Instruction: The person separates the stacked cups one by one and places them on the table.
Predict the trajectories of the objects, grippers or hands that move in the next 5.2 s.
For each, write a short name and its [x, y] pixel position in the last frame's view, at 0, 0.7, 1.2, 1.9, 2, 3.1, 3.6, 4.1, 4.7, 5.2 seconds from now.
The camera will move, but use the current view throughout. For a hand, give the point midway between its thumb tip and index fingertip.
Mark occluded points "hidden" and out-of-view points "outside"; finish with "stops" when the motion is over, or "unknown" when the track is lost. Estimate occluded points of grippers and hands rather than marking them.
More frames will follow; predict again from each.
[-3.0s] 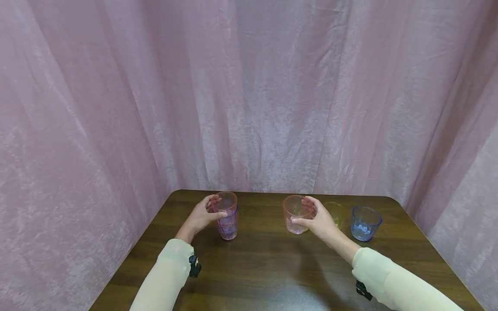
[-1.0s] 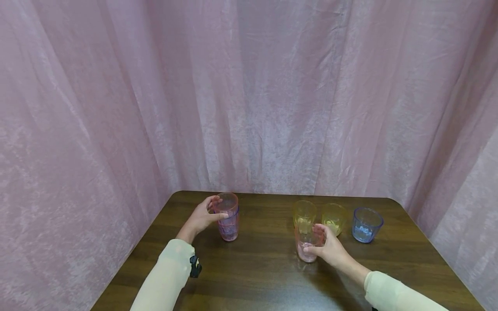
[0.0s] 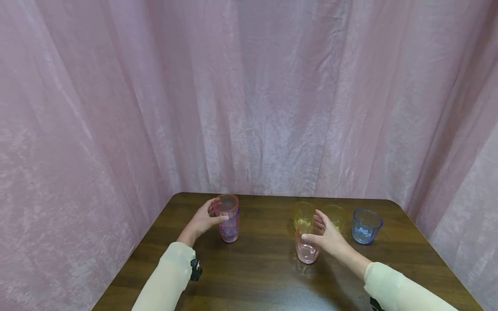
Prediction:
pink translucent cup: [226, 210] [226, 210] [226, 210] [226, 210] [226, 210] [227, 209] [228, 208] [228, 203] [234, 197] [246, 193]
left hand: [222, 206] [225, 213] stops
right hand: [307, 222] [285, 204] [249, 205] [234, 203] [232, 202] [225, 204] [227, 202] [225, 197] [234, 189] [247, 185]

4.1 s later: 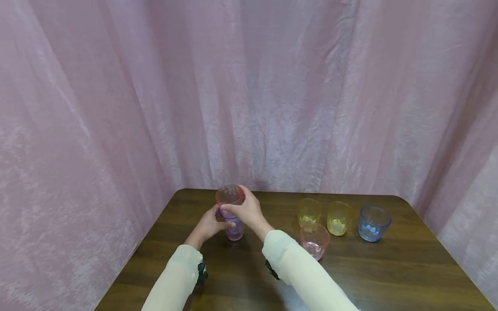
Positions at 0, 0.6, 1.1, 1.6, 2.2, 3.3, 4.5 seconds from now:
pink translucent cup: [231, 201] [237, 195] [250, 191] [267, 190] [296, 188] [338, 201] [352, 226]
right hand: [228, 195] [237, 187] [250, 183] [269, 181] [297, 179] [341, 192] [354, 218]

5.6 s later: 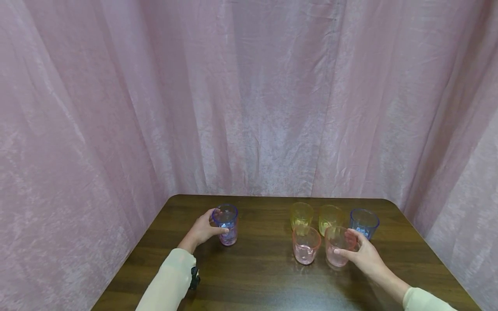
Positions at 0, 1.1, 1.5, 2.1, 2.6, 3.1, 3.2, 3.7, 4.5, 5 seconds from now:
blue translucent cup: [226, 220] [226, 220] [226, 220] [226, 220] [226, 220] [226, 220] [227, 218] [226, 219] [228, 214] [231, 209]
right hand: [339, 239] [342, 235] [332, 214] [270, 198] [239, 211] [230, 213] [229, 213] [226, 212] [227, 208] [230, 202]

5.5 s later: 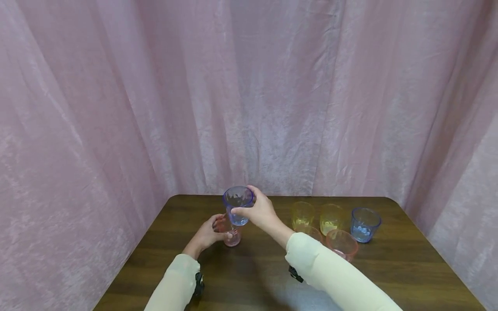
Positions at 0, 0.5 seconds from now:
blue translucent cup: [239, 206] [267, 200]
right hand: [238, 197] [268, 191]

